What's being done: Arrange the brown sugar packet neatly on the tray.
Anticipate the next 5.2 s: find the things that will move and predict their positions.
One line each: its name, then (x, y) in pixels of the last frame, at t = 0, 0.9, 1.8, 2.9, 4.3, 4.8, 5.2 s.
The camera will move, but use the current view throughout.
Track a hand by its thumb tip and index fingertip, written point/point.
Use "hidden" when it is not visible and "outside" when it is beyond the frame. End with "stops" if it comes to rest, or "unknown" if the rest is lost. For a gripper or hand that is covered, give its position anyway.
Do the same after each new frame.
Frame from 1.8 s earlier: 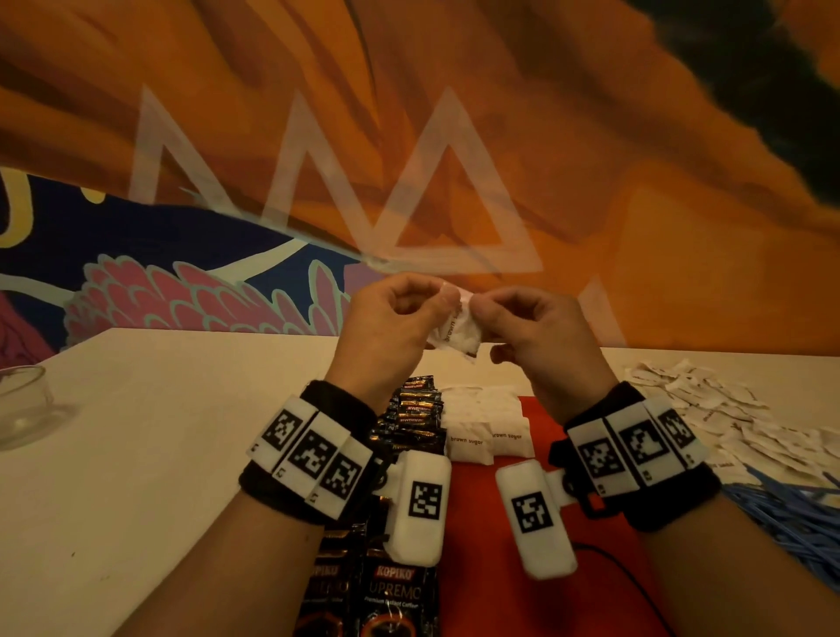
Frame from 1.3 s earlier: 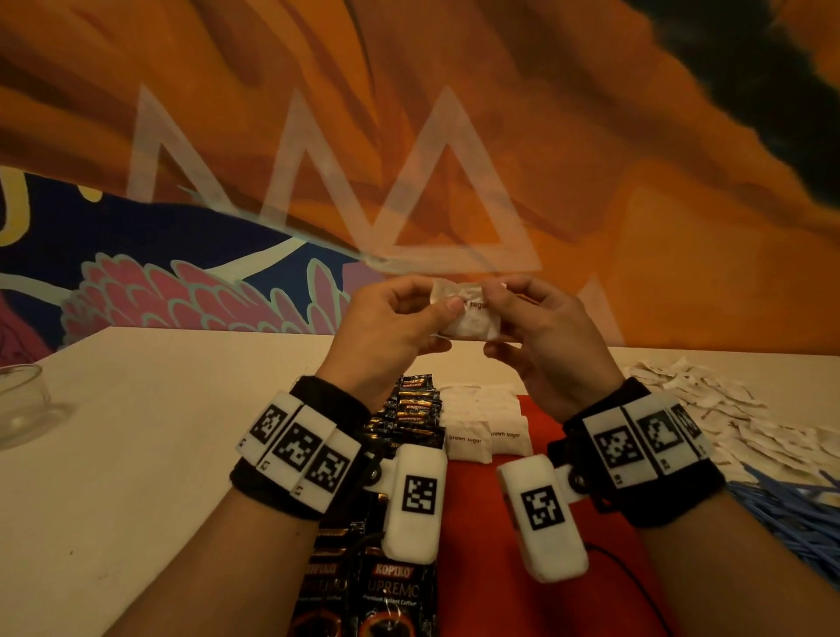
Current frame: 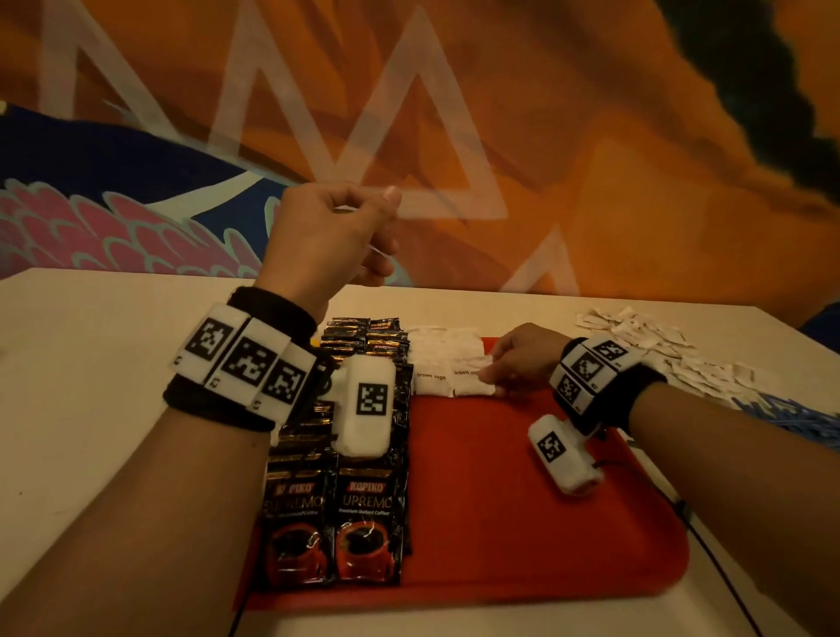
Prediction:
bunch of white sugar packets: hidden hidden (610, 328) (395, 252) (393, 239) (392, 231) (398, 234)
white brown-sugar packet: hidden hidden hidden hidden (472, 184) (458, 197) (473, 202)
left hand: (394, 183)/(398, 212) (413, 186)/(417, 211) (418, 214)/(424, 232) (411, 205)/(429, 210) (421, 150)/(429, 222) (448, 205)/(442, 206) (458, 212)/(451, 212)
right hand: (478, 379)/(486, 377) (543, 314)/(540, 296) (605, 323)/(602, 321) (410, 268)/(399, 229) (481, 199)/(482, 203) (450, 235)/(453, 219) (482, 208)/(468, 213)

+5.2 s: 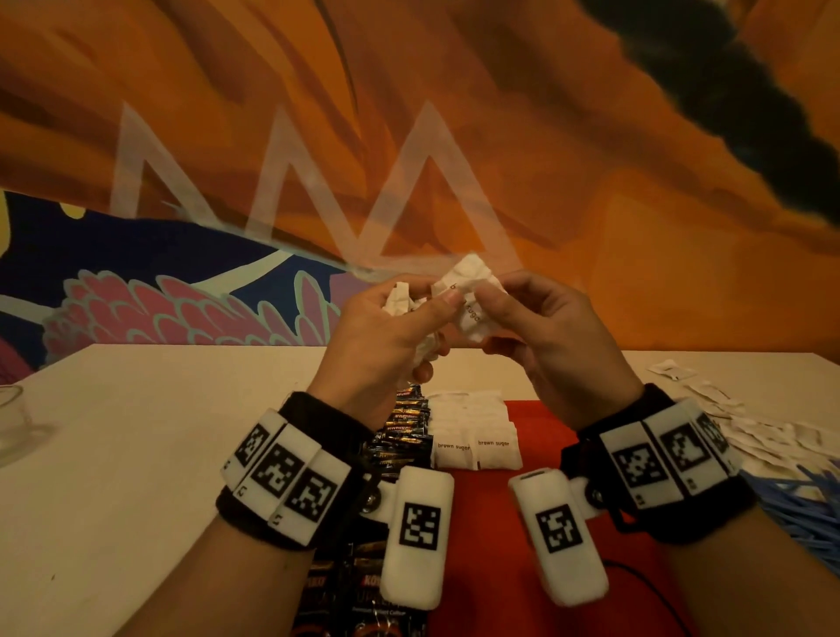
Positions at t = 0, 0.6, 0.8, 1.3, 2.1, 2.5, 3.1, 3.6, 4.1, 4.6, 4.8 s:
bunch of white sugar packets: (406, 317) (406, 321) (403, 315) (354, 287) (355, 291) (368, 306) (407, 346) (408, 346) (410, 343) (410, 324) (410, 333)
white brown-sugar packet: (467, 296) (468, 289) (465, 302) (462, 409) (452, 462) stops
left hand: (461, 294)/(456, 293) (459, 305)/(445, 301) (452, 298)/(449, 297) (397, 261)/(393, 276) (390, 253)/(392, 268) (382, 250)/(398, 281) (401, 250)/(447, 314) (443, 292)/(445, 298) (432, 274)/(436, 305) (440, 288)/(439, 290) (429, 283)/(432, 297)
right hand: (484, 290)/(473, 293) (491, 289)/(497, 284) (482, 301)/(486, 290) (471, 411)/(487, 404) (458, 462)/(481, 447) (454, 461)/(447, 443) (408, 335)/(411, 324) (472, 283)/(473, 295) (459, 314)/(458, 303) (474, 291)/(459, 298) (449, 329)/(451, 319)

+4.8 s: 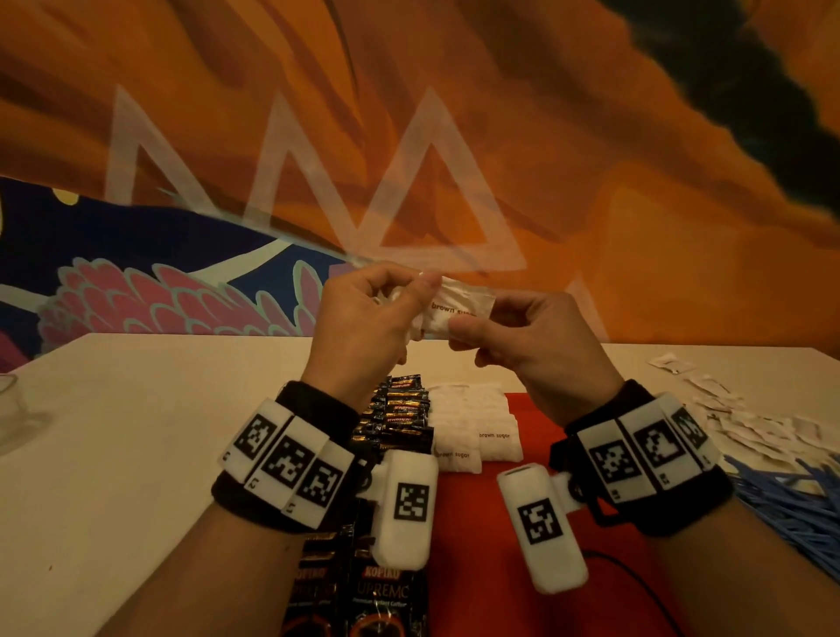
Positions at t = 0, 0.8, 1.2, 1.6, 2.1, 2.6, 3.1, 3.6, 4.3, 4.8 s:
bunch of white sugar packets: (412, 323) (387, 312) (383, 310) (384, 313) (409, 332) (413, 345) (422, 353) (423, 356) (432, 345) (432, 360)
white brown-sugar packet: (455, 310) (495, 446) (500, 456) (501, 461) (502, 452) stops
white brown-sugar packet: hidden hidden hidden hidden hidden hidden hidden (477, 301) (479, 305) (464, 319)
left hand: (433, 272)/(435, 287) (397, 242)/(403, 268) (394, 242)/(399, 265) (399, 247)/(404, 273) (380, 246)/(432, 301) (410, 254)/(443, 312) (441, 276)/(463, 313) (458, 294)/(470, 313) (465, 307)/(468, 309) (465, 319)/(462, 319)
right hand: (452, 320)/(454, 310) (497, 440)/(518, 446) (498, 451)/(522, 425) (486, 453)/(481, 439) (429, 334)/(434, 317) (439, 315)/(442, 319) (438, 330)/(449, 329) (495, 290)/(507, 294) (490, 300)/(492, 286) (485, 305)/(474, 303)

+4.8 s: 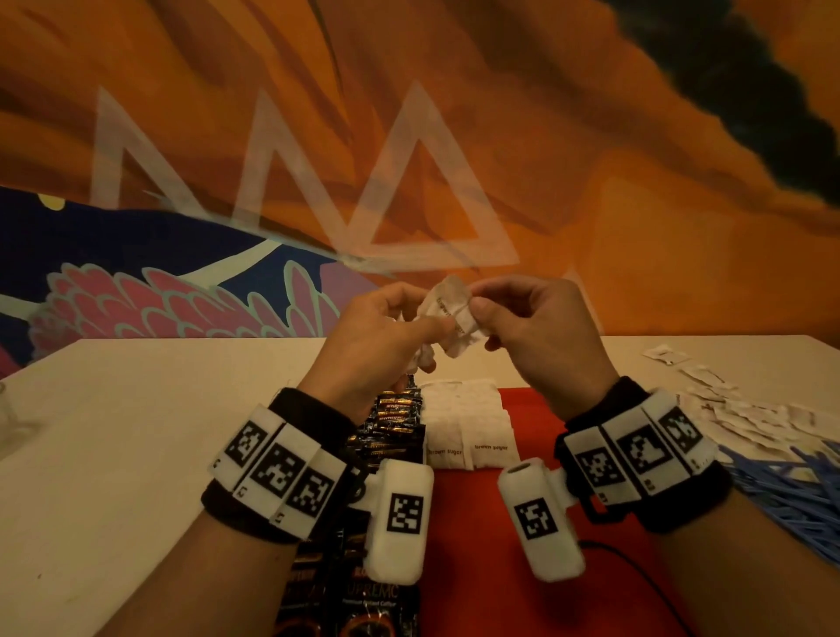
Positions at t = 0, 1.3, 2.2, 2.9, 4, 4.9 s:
bunch of white sugar packets: (419, 357) (418, 344) (369, 312) (365, 308) (411, 349) (370, 440)
white brown-sugar packet: (450, 315) (451, 304) (450, 445) (445, 458) stops
left hand: (451, 315)/(448, 315) (445, 287)/(449, 299) (390, 243)/(399, 263) (386, 244)/(395, 265) (410, 291)/(432, 315) (380, 360)/(403, 373)
right hand: (471, 301)/(460, 298) (469, 290)/(457, 298) (467, 439)/(474, 437) (450, 451)/(470, 436) (440, 342)/(440, 336) (444, 371)/(461, 361)

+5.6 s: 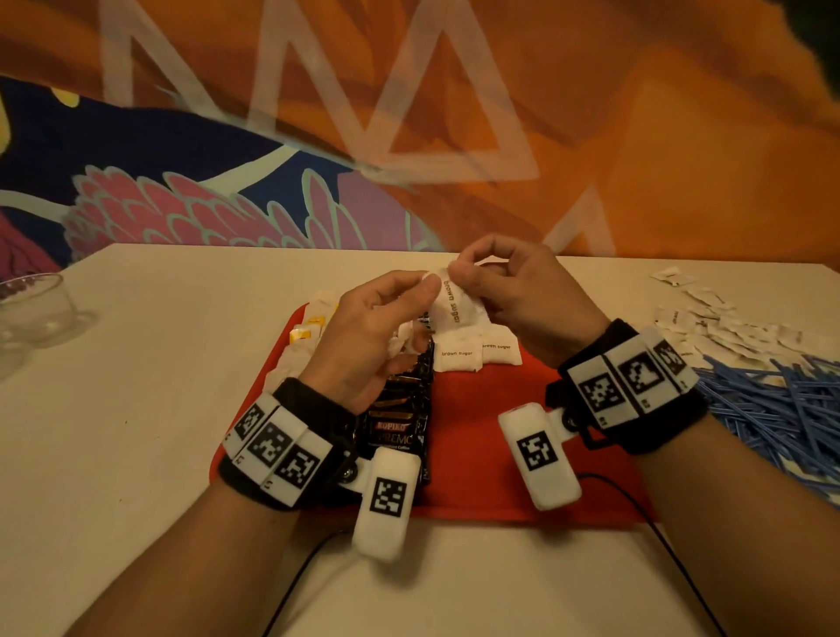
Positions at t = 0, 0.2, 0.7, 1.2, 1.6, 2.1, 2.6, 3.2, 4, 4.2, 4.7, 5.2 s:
bunch of white sugar packets: (402, 339) (399, 334) (398, 331) (394, 328) (394, 329) (387, 325) (399, 325) (400, 320) (388, 329) (387, 330) hidden hidden
white brown-sugar packet: (454, 302) (435, 278) (457, 291) (488, 349) (497, 351) stops
white brown-sugar packet: hidden hidden hidden hidden hidden hidden hidden hidden (421, 269) (418, 278) (422, 292) (469, 334)
left hand: (443, 287)/(442, 287) (418, 279)/(420, 280) (417, 286)/(415, 288) (413, 289)/(413, 289) (411, 291)/(411, 287) (405, 278)/(410, 287) (373, 256)/(421, 288) (391, 251)/(429, 293) (415, 287)/(417, 292) (419, 287)/(417, 288) (408, 267)/(416, 276) (387, 255)/(401, 275)
right hand: (450, 264)/(458, 270) (430, 290)/(442, 285) (461, 299)/(473, 298) (484, 352)/(502, 352) (496, 357)/(517, 345) (486, 367)/(478, 347) (422, 305)/(427, 296) (425, 290)/(429, 289) (425, 289)/(431, 274) (438, 279)/(443, 273) (430, 285)/(442, 287) (473, 336)/(490, 339)

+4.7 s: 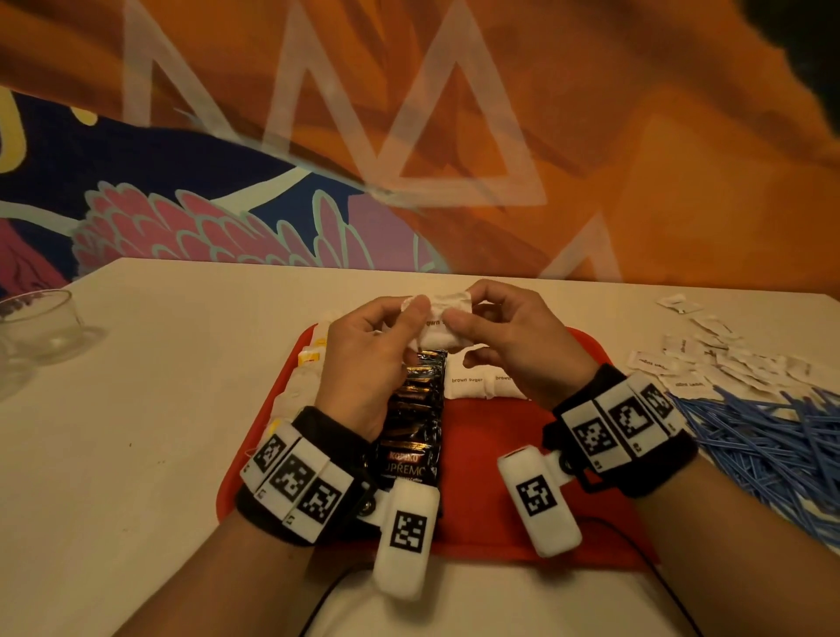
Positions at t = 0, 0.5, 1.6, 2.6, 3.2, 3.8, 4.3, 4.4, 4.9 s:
bunch of white sugar packets: hidden hidden hidden (422, 361) (395, 359) (399, 363) hidden hidden hidden
white brown-sugar packet: (438, 322) (481, 361) (464, 387) (471, 390) stops
white brown-sugar packet: hidden hidden hidden (441, 351) (433, 307) (438, 308) (435, 317) (437, 322) (514, 365)
left hand: (425, 297)/(432, 305) (404, 284)/(417, 304) (393, 282)/(413, 308) (416, 287)/(463, 324) (422, 304)/(430, 305) (430, 326)/(426, 311) (425, 306)/(432, 312) (417, 299)/(428, 310) (409, 293)/(419, 311)
right hand: (446, 314)/(458, 316) (486, 363)/(503, 367) (471, 401)/(465, 381) (438, 336)/(445, 336) (439, 328)/(451, 326) (451, 308)/(454, 307) (442, 320)/(450, 323) (444, 324)/(453, 329) (519, 365)/(527, 371)

